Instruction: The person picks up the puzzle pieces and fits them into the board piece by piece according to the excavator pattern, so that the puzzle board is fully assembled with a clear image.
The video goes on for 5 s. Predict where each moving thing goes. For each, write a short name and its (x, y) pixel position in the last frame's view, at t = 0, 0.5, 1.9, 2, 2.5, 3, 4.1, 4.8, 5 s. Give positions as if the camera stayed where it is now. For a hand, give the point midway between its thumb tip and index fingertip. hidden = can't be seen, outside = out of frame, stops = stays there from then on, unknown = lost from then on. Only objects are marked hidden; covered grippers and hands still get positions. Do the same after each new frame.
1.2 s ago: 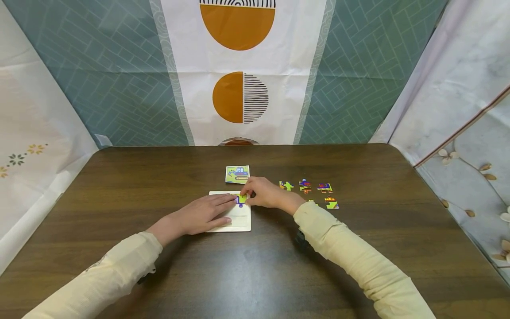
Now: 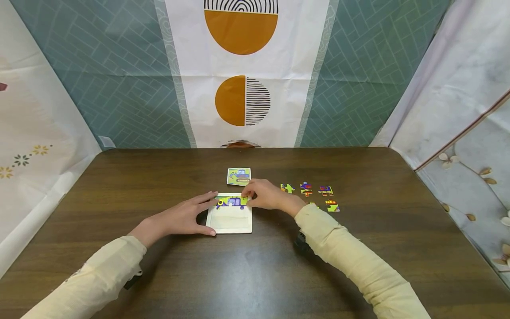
green puzzle piece with orange bucket: (288, 189) hidden (286, 189) (286, 188) (286, 188) (284, 184) (261, 191) (242, 198) (238, 201)
right hand: (242, 202) (254, 191) (286, 188) (286, 189) (284, 188) (283, 186) (259, 194) (240, 201) (235, 204)

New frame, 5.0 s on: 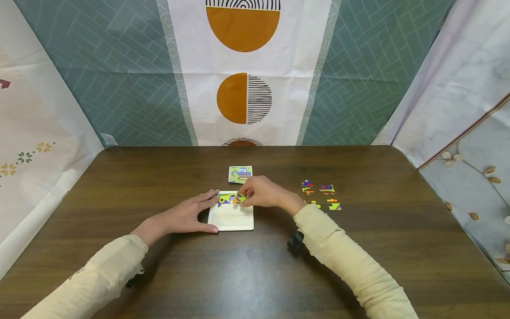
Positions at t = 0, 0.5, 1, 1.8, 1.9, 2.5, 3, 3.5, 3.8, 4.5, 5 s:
green puzzle piece with orange bucket: (239, 199) (228, 206) (222, 209) stops
right hand: (237, 202) (226, 207) (218, 210) stops

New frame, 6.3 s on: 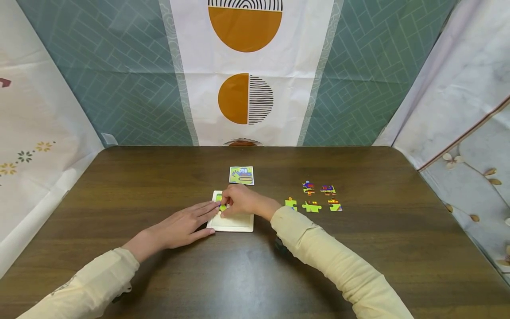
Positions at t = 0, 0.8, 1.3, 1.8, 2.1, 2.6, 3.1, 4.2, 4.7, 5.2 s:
right hand: (221, 212) (221, 211) (231, 202) (251, 192) (266, 184) (284, 178) (299, 179) (308, 189) (306, 186) (301, 186)

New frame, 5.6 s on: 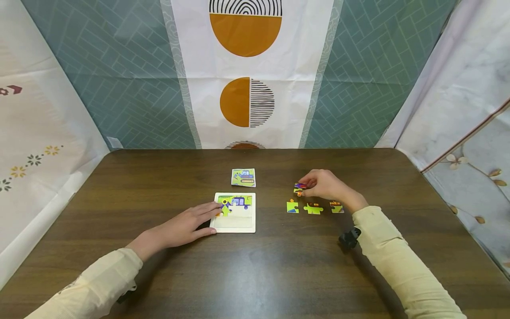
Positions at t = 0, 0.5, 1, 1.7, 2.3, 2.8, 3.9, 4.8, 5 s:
purple and red center puzzle piece: (300, 189) (289, 192) (274, 193) (257, 197) (244, 204) (237, 207) (234, 210) stops
right hand: (299, 190) (288, 193) (273, 195) (255, 200) (241, 206) (235, 209) (232, 212) stops

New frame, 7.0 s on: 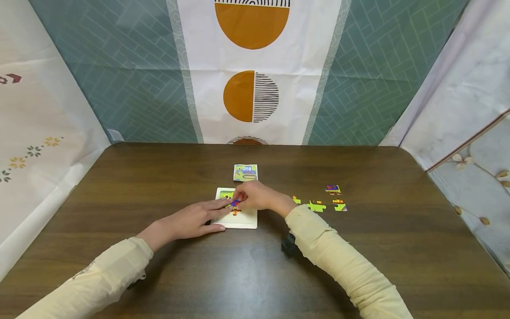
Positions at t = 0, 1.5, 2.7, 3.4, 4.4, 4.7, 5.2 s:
right hand: (234, 204) (292, 178) (330, 182) (335, 189) (335, 190) (335, 189) (325, 188)

